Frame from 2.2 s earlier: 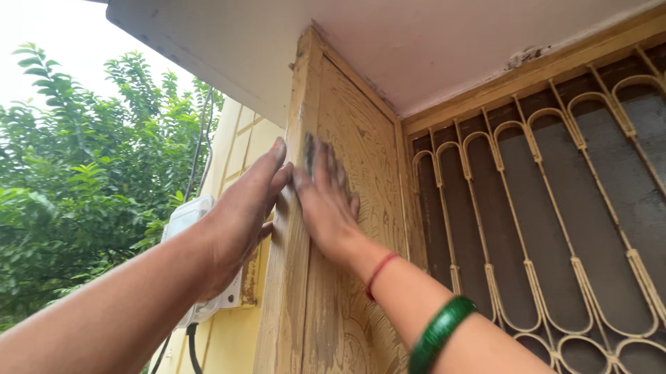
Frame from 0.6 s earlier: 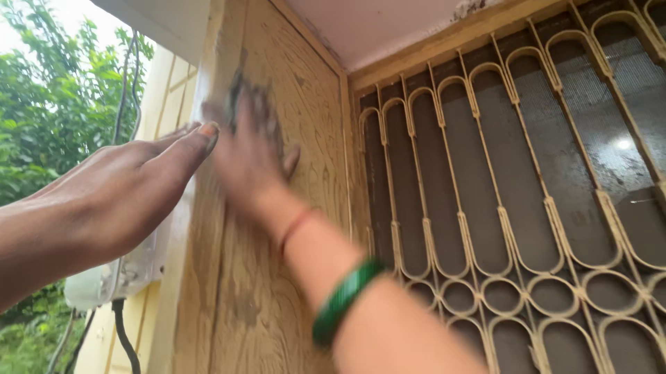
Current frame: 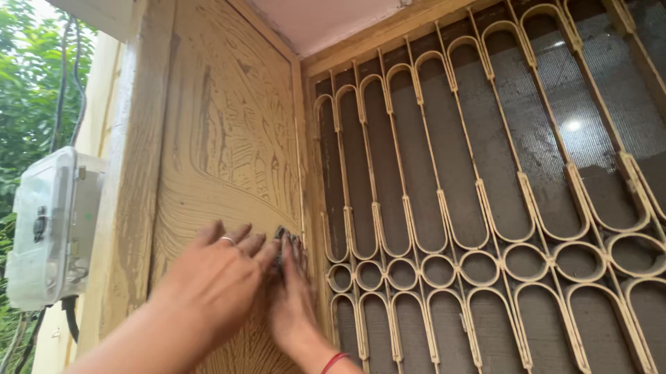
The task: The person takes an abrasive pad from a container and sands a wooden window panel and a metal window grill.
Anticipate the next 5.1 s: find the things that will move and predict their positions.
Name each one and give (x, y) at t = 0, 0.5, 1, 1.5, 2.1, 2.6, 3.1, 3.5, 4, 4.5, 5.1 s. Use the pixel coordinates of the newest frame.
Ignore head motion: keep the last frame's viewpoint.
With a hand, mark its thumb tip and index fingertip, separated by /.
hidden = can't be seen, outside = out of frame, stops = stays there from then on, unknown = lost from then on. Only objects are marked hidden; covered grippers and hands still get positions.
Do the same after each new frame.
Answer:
dark grey-green abrasive pad: (280, 241) (329, 262) hidden hidden (343, 287) (314, 304) hidden hidden hidden hidden hidden
left hand: (247, 273)/(273, 232) (308, 262)/(309, 258) (313, 287)/(321, 266) (346, 285)/(348, 275) (339, 260)/(339, 256) (328, 283)/(318, 278) (336, 302)/(335, 279) outside/(337, 356) outside/(356, 371) outside outside
right hand: (277, 274)/(292, 239) (317, 270)/(312, 261) (363, 336)/(350, 307) (353, 335)/(345, 311) (357, 337)/(356, 316) (362, 329)/(363, 318) (359, 337)/(357, 320) (368, 335)/(368, 317) (367, 340)/(366, 324) (365, 344)/(365, 329) (367, 372)/(356, 362)

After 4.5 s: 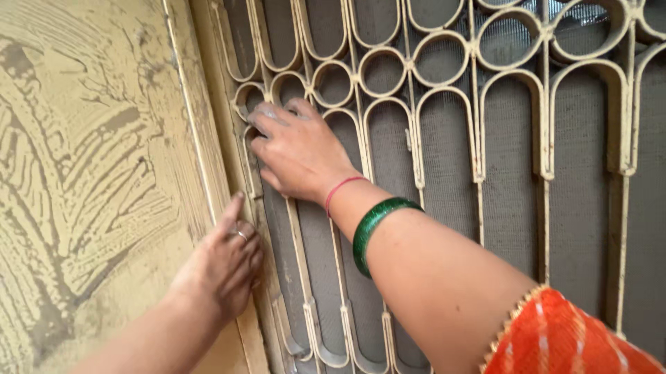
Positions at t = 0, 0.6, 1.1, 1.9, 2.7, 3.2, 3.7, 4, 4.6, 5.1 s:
left hand: (244, 294)/(259, 251) (257, 360)/(276, 313) (264, 368)/(277, 315) (238, 275)/(240, 243) (199, 140)/(201, 106) (204, 65)/(197, 32) outside (174, 28)/(170, 20) outside outside
right hand: (267, 173)/(267, 155) (272, 206)/(256, 195) (282, 271)/(277, 266) (275, 263)/(270, 261) (252, 148)/(251, 128) (251, 123)/(232, 67) (256, 68)/(243, 44) (249, 47)/(250, 22) (237, 29)/(260, 21) (233, 42)/(249, 28)

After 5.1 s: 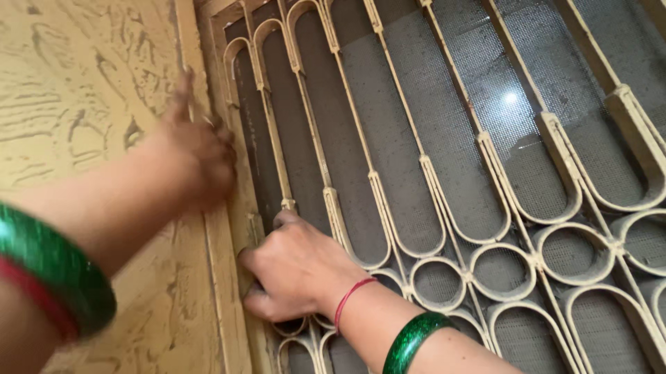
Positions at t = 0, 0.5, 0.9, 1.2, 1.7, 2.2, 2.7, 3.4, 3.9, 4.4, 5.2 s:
left hand: (213, 181)/(221, 160) (218, 138)/(234, 112) (242, 327)/(229, 306) (233, 300)/(231, 268) outside outside outside outside outside outside outside
right hand: (260, 300)/(276, 279) (260, 300)/(276, 276) (257, 248)/(248, 223) (252, 261)/(246, 219) (284, 367)/(268, 337) outside outside outside outside outside unknown

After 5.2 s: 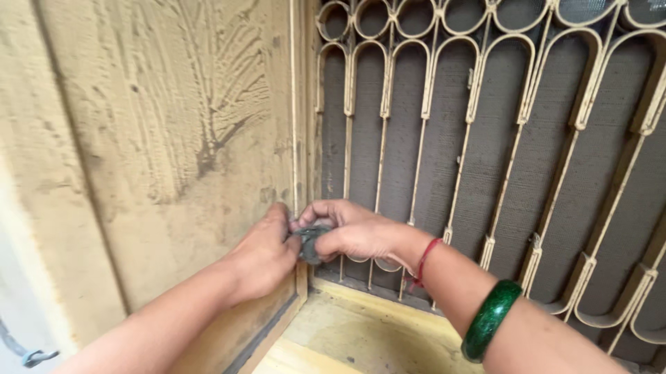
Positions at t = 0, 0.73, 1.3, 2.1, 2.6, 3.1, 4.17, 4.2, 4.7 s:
dark grey-green abrasive pad: (311, 243) (215, 155) (90, 78) (112, 59) (220, 127) (207, 70) outside outside outside
left hand: (294, 234)/(286, 224) (82, 178)/(126, 135) outside outside outside outside outside outside outside
right hand: (316, 247)/(296, 229) (221, 139)/(216, 131) (74, 98)/(100, 72) (11, 51)/outside (187, 87)/(257, 81) (175, 37)/(251, 41) outside outside outside

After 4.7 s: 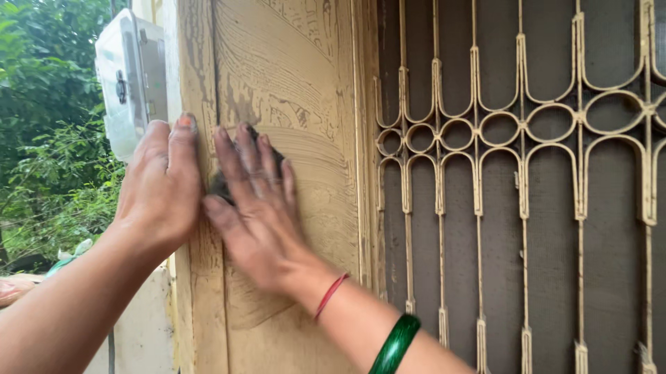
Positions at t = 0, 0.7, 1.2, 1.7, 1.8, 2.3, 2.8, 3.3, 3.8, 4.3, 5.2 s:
dark grey-green abrasive pad: (241, 169) (310, 105) (309, 109) (303, 94) (331, 93) (327, 138) (355, 17) (269, 52) (333, 165) (347, 200) (302, 46)
left hand: (181, 127)/(177, 142) outside outside outside outside outside (156, 13)/outside (217, 47)/(225, 5) (292, 105)/(295, 74) (294, 117)/(303, 86) (267, 27)/outside
right hand: (218, 210)/(231, 146) (277, 100)/(313, 62) (292, 105)/(308, 60) (276, 87)/(298, 45) (304, 79)/(332, 53) (314, 147)/(336, 100) (351, 16)/(357, 7) (260, 68)/(276, 12) (318, 181)/(346, 148) (330, 217)/(356, 180) (286, 54)/(310, 28)

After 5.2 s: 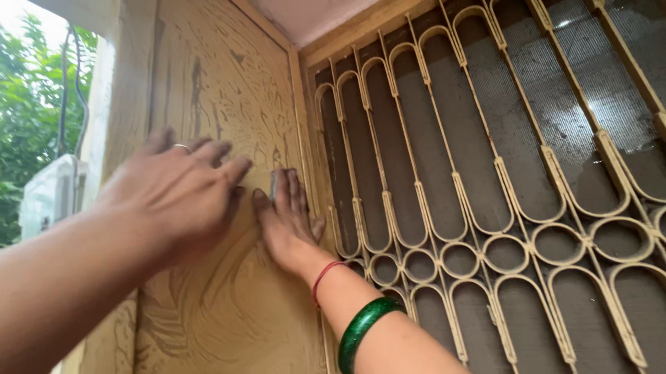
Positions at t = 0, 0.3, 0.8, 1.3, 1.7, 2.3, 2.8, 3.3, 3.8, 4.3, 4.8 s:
dark grey-green abrasive pad: (275, 187) (236, 185) (261, 132) (311, 152) (306, 132) (295, 96) (288, 79) (275, 86) (257, 95) (235, 106) (227, 167)
left hand: (239, 181)/(253, 148) (212, 149)/(224, 121) (180, 86)/(168, 35) (220, 112)/(235, 84) (218, 104)/(238, 79) (193, 73)/(212, 39) (187, 58)/(204, 12) (186, 55)/outside (202, 13)/outside (235, 66)/(219, 33) (204, 136)/(194, 91)
right hand: (259, 196)/(283, 170) (217, 217)/(232, 157) (237, 128)/(241, 93) (301, 164)/(312, 139) (293, 138)/(304, 111) (281, 96)/(293, 78) (279, 81)/(289, 66) (276, 58)/(283, 43) (186, 34)/outside (224, 131)/(231, 75) (230, 177)/(254, 130)

